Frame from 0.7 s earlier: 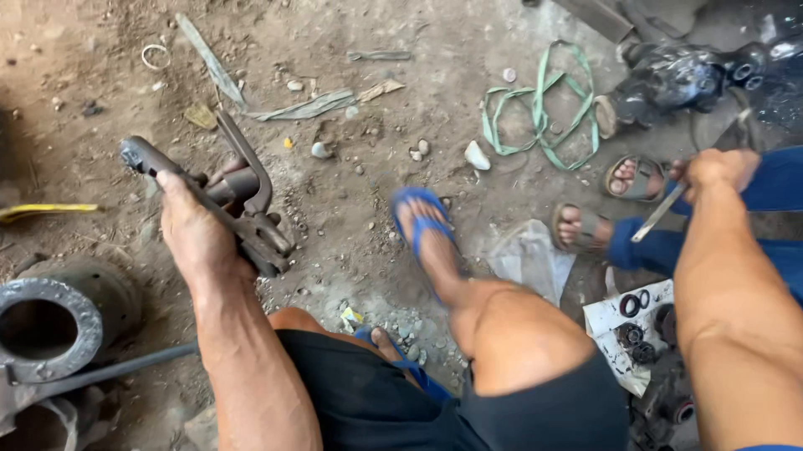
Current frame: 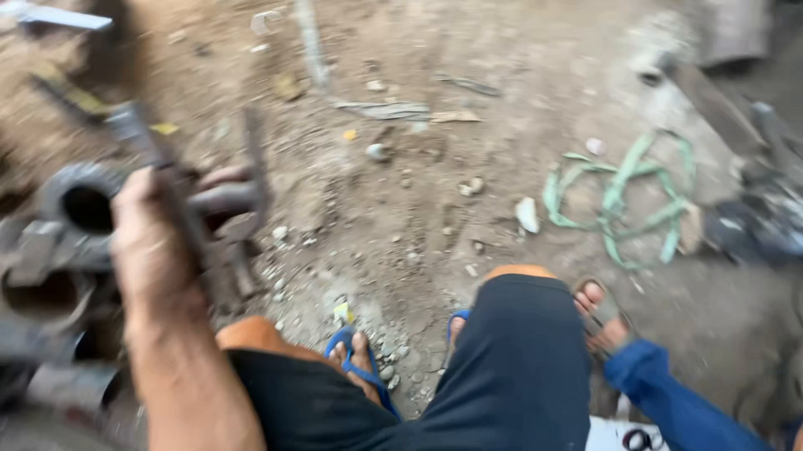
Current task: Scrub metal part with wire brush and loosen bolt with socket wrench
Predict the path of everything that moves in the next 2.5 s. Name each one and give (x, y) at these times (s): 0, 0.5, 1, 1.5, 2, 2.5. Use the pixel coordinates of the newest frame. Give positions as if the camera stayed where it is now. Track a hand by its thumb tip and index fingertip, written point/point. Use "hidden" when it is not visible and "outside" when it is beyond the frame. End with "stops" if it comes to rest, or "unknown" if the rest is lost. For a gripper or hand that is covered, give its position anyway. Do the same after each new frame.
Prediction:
brown welding electrode holder clamp: (194, 215) (242, 222) (225, 252) (167, 258) (145, 270) (139, 276)
long flat metal file: (597, 270) (351, 166) (259, 311) (220, 349) (193, 356) (170, 364)
left hand: (171, 176)/(192, 170) (207, 197)/(256, 185) (114, 248)/(197, 248) (74, 290)/(95, 293) (46, 310)/(75, 305) (45, 329)/(70, 319)

